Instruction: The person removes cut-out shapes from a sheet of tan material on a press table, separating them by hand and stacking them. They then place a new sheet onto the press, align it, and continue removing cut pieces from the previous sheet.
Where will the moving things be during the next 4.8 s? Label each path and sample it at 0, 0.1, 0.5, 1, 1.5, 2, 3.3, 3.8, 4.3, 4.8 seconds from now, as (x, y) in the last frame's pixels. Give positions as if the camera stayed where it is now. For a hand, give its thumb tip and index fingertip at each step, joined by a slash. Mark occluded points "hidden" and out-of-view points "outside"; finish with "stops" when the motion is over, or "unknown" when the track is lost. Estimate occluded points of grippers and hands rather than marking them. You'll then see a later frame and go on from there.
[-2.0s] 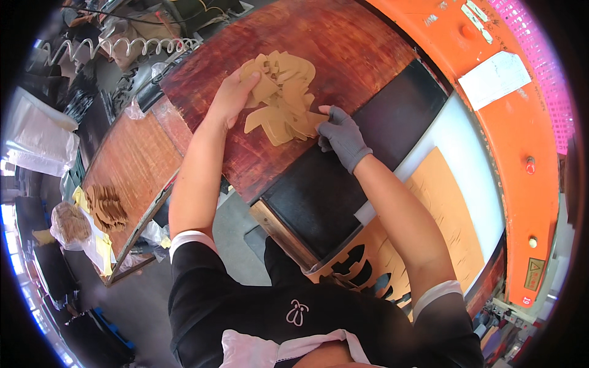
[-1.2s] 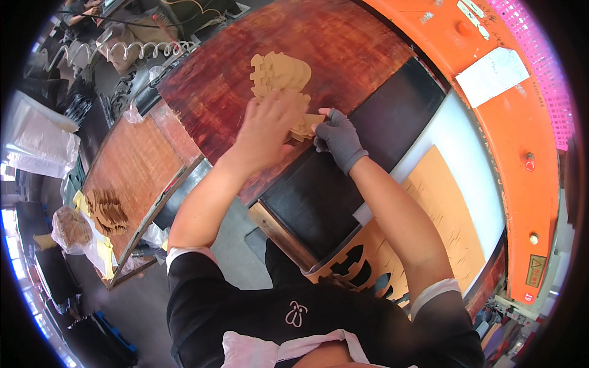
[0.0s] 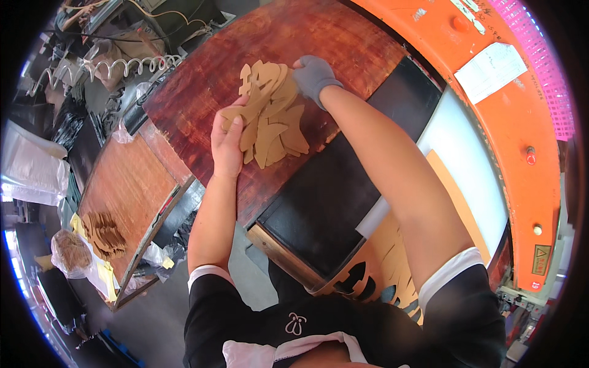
tan die-cut sheet: (398, 253) (398, 253) (398, 253) (398, 253) (398, 253) (430, 286) (436, 284) (437, 283) (433, 280) (425, 286)
bunch of tan cut-out pieces: hidden hidden hidden hidden hidden hidden (419, 231) (424, 242) (485, 271) (458, 265)
left hand: (239, 116)/(241, 104) (253, 120)/(253, 105) (281, 147)/(271, 114) (263, 142)/(245, 122) (337, 184)/(343, 154) (397, 187)/(384, 184) (390, 193)/(389, 182) (401, 215)/(401, 207) (399, 201)/(396, 201) (408, 222)/(410, 202)
right hand: (295, 73)/(296, 68) (294, 66)/(294, 60) (314, 132)/(322, 113) (363, 172)/(368, 152) (428, 291)/(443, 286) (424, 282)/(439, 278) (432, 228)/(424, 227) (446, 238)/(439, 236) (493, 273)/(487, 271) (467, 273)/(456, 270)

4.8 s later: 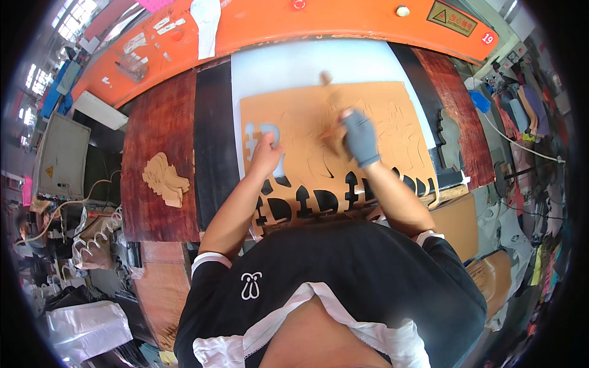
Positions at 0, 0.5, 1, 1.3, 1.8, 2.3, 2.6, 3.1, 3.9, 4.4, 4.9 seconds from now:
tan die-cut sheet: (331, 158) (333, 156) (342, 149) (340, 148) (344, 148) (335, 152) (339, 153) (339, 153) (353, 159) (344, 151) (345, 153)
bunch of tan cut-out pieces: (331, 120) (326, 138) (300, 131) (297, 130) (302, 135) (430, 117) (430, 119) (341, 114) (328, 121) (348, 123) (386, 122)
left hand: (280, 143)/(271, 133) (278, 138)/(273, 136) (287, 139)/(287, 137) (288, 139)/(290, 137) (291, 133)/(278, 114) (284, 136)/(276, 118) (307, 139)/(305, 123) (325, 126)/(324, 128) (317, 123)/(318, 124) (309, 119)/(304, 111) (316, 122)/(313, 107)
right hand: (345, 114)/(340, 123) (331, 128)/(325, 131) (303, 135)/(309, 135) (295, 145)/(304, 139) (306, 138)/(308, 134) (441, 108)/(432, 110) (434, 115)/(428, 117) (340, 121)/(343, 123) (323, 135)/(334, 131) (347, 122)/(344, 128) (394, 124)/(388, 127)

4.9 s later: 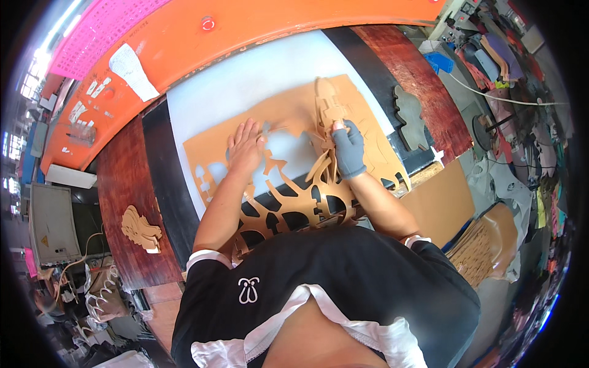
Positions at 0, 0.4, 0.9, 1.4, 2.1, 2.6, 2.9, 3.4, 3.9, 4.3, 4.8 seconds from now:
tan die-cut sheet: (294, 166) (299, 169) (293, 163) (289, 162) (298, 167) (300, 164) (303, 158) (305, 162) (308, 165) (306, 164) (307, 157)
bunch of tan cut-out pieces: (327, 124) (333, 132) (324, 137) (320, 135) (317, 131) (318, 113) (317, 105) (383, 73) (386, 84) (333, 123) (333, 124)
left hand: (260, 139)/(255, 124) (262, 142)/(258, 128) (322, 159)/(309, 140) (316, 154)/(310, 140) (301, 157)/(299, 146) (308, 167)/(303, 157) (306, 148)/(296, 133) unknown
right hand: (336, 124)/(330, 128) (342, 124)/(335, 128) (336, 123)/(326, 127) (330, 121)/(322, 127) (324, 118)/(317, 123) (314, 91)/(312, 98) (314, 79)/(310, 89) (407, 49)/(395, 45) (386, 93)/(386, 95) (328, 128)/(335, 125) (327, 133)/(332, 131)

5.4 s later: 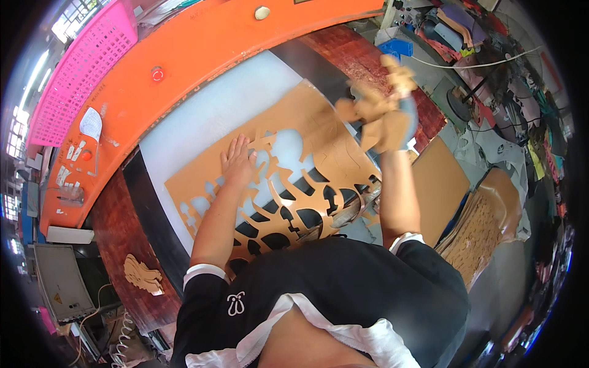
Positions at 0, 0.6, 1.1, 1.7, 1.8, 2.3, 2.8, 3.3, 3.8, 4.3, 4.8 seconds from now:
tan die-cut sheet: (276, 179) (277, 178) (271, 175) (259, 186) (256, 188) (274, 179) (239, 203) stops
bunch of tan cut-out pieces: (382, 103) (322, 133) (321, 126) (327, 126) (328, 127) (400, 110) (391, 120) (285, 157) (281, 169) (284, 179) (271, 160)
left hand: (253, 155)/(245, 139) (305, 143)/(296, 139) (313, 134)/(314, 135) (318, 129)/(320, 129) (320, 131)/(318, 129) (293, 140)/(283, 123) (339, 151)/(337, 134) (277, 159)/(283, 143) (266, 181)/(275, 162) (271, 187)/(276, 168) (275, 191)/(275, 170)
right hand: (399, 92)/(393, 92) (316, 138)/(321, 136) (317, 136)/(322, 134) (326, 130)/(329, 127) (327, 129)/(331, 125) (418, 109)/(410, 106) (403, 109)/(394, 107) (328, 138)/(327, 123) (322, 148)/(315, 144) (306, 143)/(303, 138) (306, 138)/(303, 136)

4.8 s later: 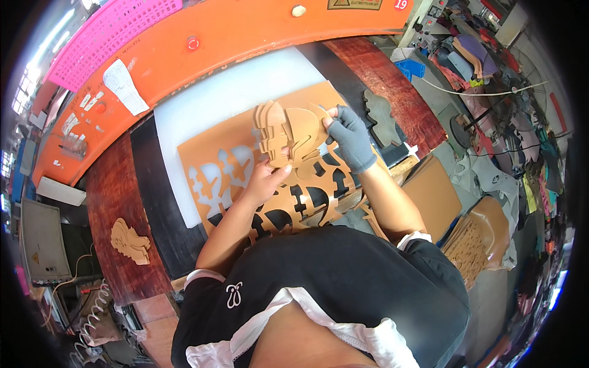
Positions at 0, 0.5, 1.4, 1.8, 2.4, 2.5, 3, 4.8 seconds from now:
bunch of tan cut-out pieces: (290, 136) (277, 176) (291, 173) (283, 166) (290, 170) (287, 170) (269, 171) (123, 243)
left hand: (287, 166)/(290, 149) (276, 176)/(290, 160) (282, 181)/(286, 169) (277, 173)/(278, 160) (286, 183)/(289, 166) (282, 178)/(285, 162) (272, 172)/(272, 159) (125, 239)/(128, 235)
right hand: (327, 119)/(323, 118) (316, 164)/(317, 162) (320, 140)/(319, 142) (315, 139)/(317, 140) (305, 131)/(303, 131) (307, 132)/(307, 126) (299, 211)/(281, 201) (310, 151)/(309, 140)

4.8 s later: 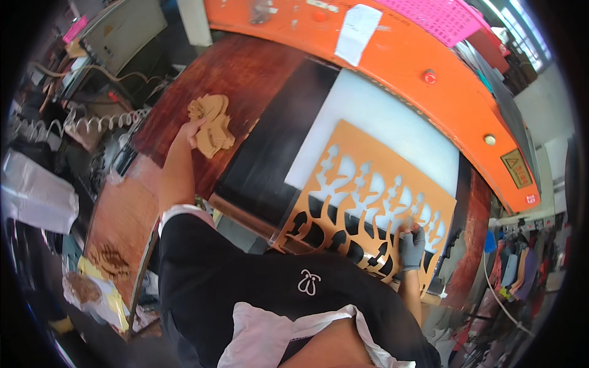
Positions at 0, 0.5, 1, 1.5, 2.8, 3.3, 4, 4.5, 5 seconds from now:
tan die-cut sheet: (364, 207) (355, 205) (344, 200) (344, 207) outside outside outside stops
bunch of tan cut-out pieces: (210, 118) (219, 118) (229, 130) hidden hidden hidden hidden hidden hidden
left hand: (207, 114)/(211, 113) (231, 131)/(224, 123) (290, 191)/(292, 194) (322, 170)/(318, 180) outside unknown
right hand: (407, 230)/(411, 223) (421, 249)/(431, 247) (430, 255)/(431, 252) (419, 288)/(409, 288) outside unknown

